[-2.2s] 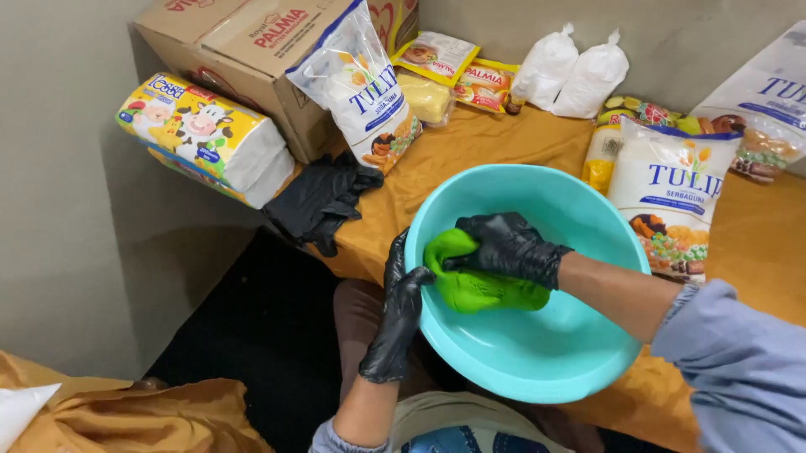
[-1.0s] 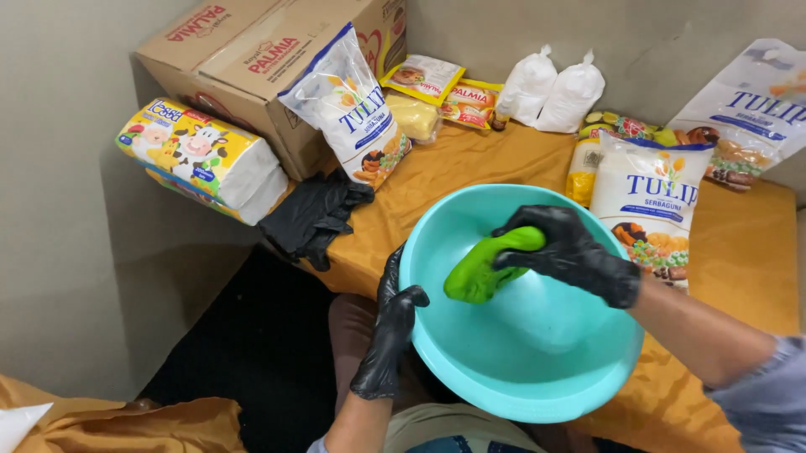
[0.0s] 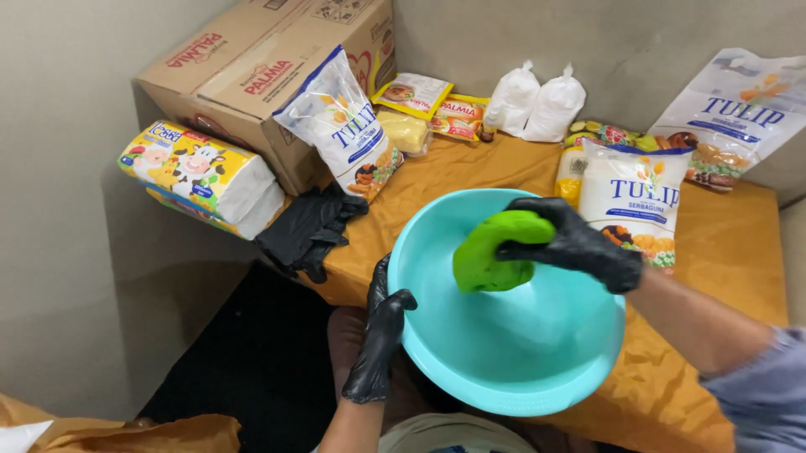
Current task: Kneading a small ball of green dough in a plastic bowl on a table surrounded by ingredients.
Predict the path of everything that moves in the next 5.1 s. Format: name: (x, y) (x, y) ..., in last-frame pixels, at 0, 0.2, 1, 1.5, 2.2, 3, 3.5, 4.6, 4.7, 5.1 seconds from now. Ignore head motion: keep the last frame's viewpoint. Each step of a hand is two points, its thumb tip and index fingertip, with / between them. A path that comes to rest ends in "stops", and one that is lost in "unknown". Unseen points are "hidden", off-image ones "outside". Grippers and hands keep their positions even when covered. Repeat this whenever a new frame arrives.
green dough: (497, 252) (505, 275) (482, 247) (460, 304) (510, 273) (497, 266) (515, 274) (465, 311) (474, 316) (482, 265)
right hand: (495, 262)/(493, 226) (539, 293)/(515, 238) (490, 262)/(493, 225) (445, 313)/(445, 271) (546, 275)/(506, 221) (480, 265)/(476, 232) (482, 268)/(499, 225) (465, 346)/(460, 310) (453, 351)/(456, 327) (475, 267)/(488, 224)

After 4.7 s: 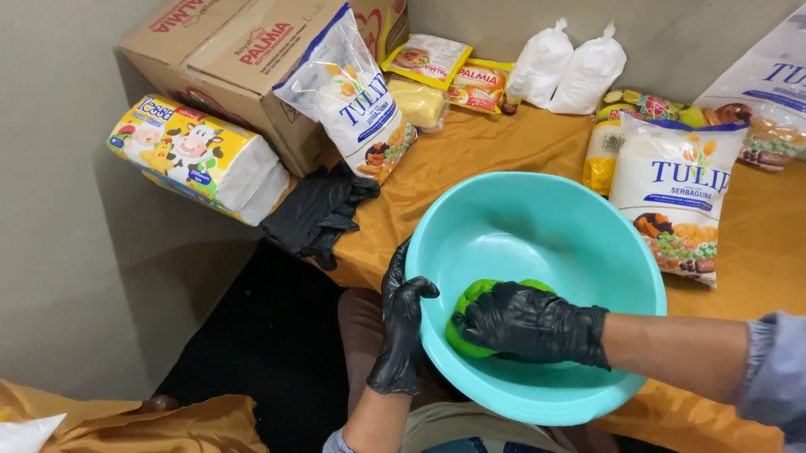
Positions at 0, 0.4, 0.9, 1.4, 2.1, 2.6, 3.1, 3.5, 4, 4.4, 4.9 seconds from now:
green dough: (491, 315) (503, 264) (473, 294) (533, 279) (512, 277) (507, 296) (504, 292) (511, 286) (517, 269) (504, 262) (506, 240)
turquoise plastic bowl: (535, 297) (529, 291) stops
right hand: (469, 351)/(471, 327) (495, 266)/(510, 217) (478, 313)/(463, 271) (505, 278)/(492, 232) (458, 327)/(448, 286) (477, 266)/(474, 229) (480, 272)/(479, 237) (465, 291)/(459, 231) (544, 287)/(537, 201) (483, 312)/(482, 218) (491, 264)/(496, 207)

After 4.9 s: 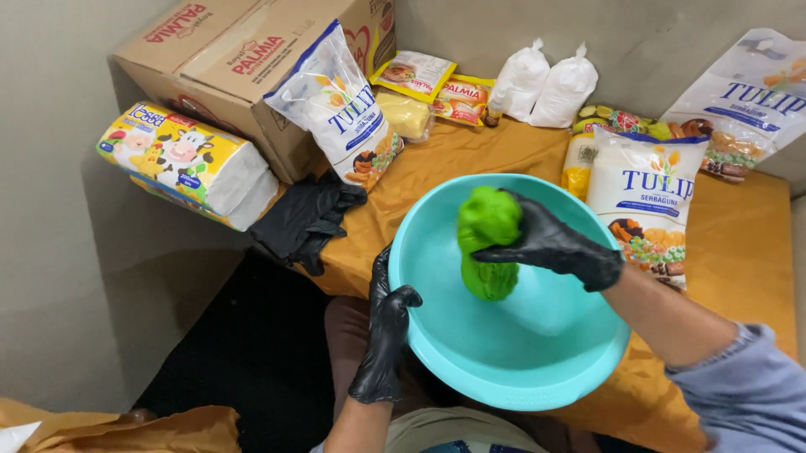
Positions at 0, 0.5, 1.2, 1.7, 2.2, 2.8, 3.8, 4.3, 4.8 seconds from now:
green dough: (490, 243) (486, 291) (512, 285) (486, 281) (527, 305) (490, 325) (471, 302) (509, 327) (526, 319)
right hand: (476, 265)/(481, 212) (493, 331)/(485, 290) (547, 315)/(511, 229) (460, 301)/(456, 249) (559, 357)/(512, 249) (465, 362)/(459, 320) (434, 321)/(410, 267) (492, 301)/(506, 283) (535, 317)/(555, 278)

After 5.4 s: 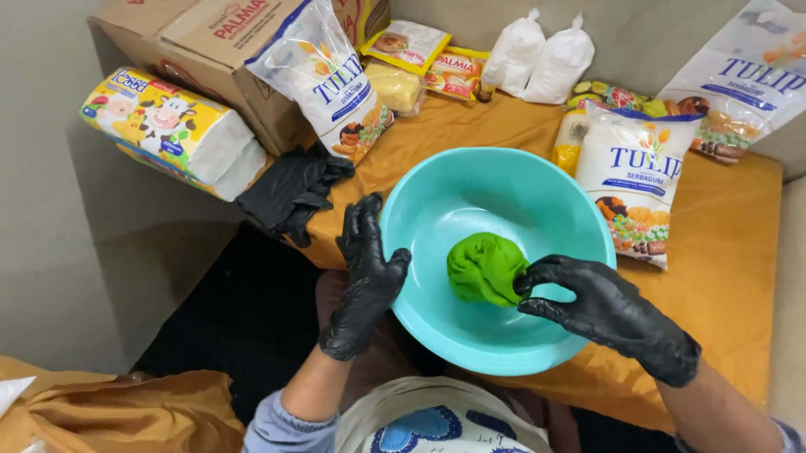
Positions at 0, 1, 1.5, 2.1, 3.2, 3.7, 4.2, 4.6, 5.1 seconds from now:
green dough: (487, 268) (484, 256) (480, 264) (510, 267) (503, 264) (514, 220) (475, 252) (493, 224) (482, 265)
left hand: (405, 251)/(378, 197) (531, 230)/(498, 231) (510, 272)/(528, 240) (493, 313)/(543, 229) (528, 292)/(543, 235) (530, 224)/(520, 188) (492, 299)/(529, 269) (536, 213)/(519, 183) (494, 295)/(510, 261)
right hand: (514, 304)/(520, 289) (590, 238)/(572, 247) (586, 243)/(568, 249) (586, 239)/(569, 255) (582, 249)/(591, 198) (588, 263)/(593, 215) (590, 268)/(585, 223) (590, 267)/(589, 227) (590, 269)/(582, 227)

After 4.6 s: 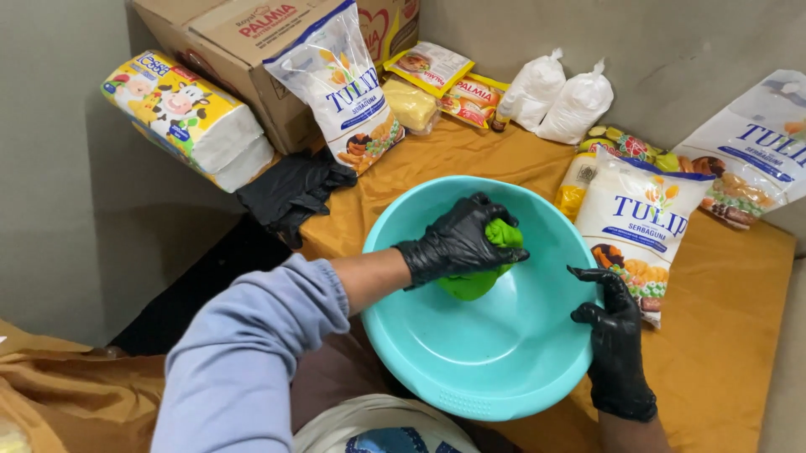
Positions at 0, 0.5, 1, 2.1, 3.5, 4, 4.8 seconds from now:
green dough: (481, 259) (466, 299) (478, 253) (472, 286) (456, 276) (469, 289) (480, 257)
left hand: (526, 256)/(515, 222) (472, 332)/(495, 299) (508, 236)/(511, 213) (463, 316)/(524, 257) (486, 322)/(496, 303) (475, 282)/(517, 264) (519, 241)/(524, 208)
right hand: (575, 320)/(579, 278) (575, 321)/(573, 276) (580, 319)/(578, 278) (579, 302)/(586, 273) (573, 326)/(580, 285) (579, 321)/(578, 284) (572, 310)/(582, 283)

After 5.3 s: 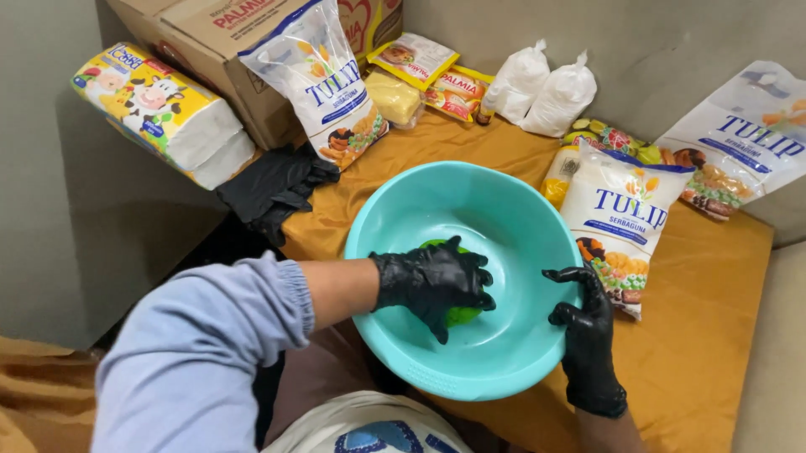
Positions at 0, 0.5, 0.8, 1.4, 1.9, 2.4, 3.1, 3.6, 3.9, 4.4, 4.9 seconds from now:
green dough: (451, 284) (459, 284) (443, 279) (406, 304) (470, 254) (439, 318) (472, 287) (454, 270) (448, 264) (469, 312) (448, 289)
turquoise plastic bowl: (466, 281) (460, 276) (462, 280) (464, 296) (471, 298) (459, 285) (466, 297) (466, 291) (467, 287) (464, 296) (452, 287)
left hand: (441, 343)/(494, 305) (498, 286)/(506, 183) (395, 239)/(375, 190) (369, 261)/(365, 201) (383, 277)/(377, 238) (379, 250)/(380, 236) (381, 266)/(372, 222) (382, 269)/(371, 216) (377, 270)/(365, 226) (372, 278)/(360, 232) (374, 248)/(368, 226)
right hand: (559, 321)/(556, 280) (555, 293)/(571, 249) (438, 346)/(413, 246) (402, 333)/(379, 297) (450, 275)/(452, 221) (442, 363)/(433, 321) (503, 317)/(442, 277) (434, 300)/(427, 266) (406, 263)/(418, 244) (452, 363)/(441, 289) (414, 276)/(428, 252)

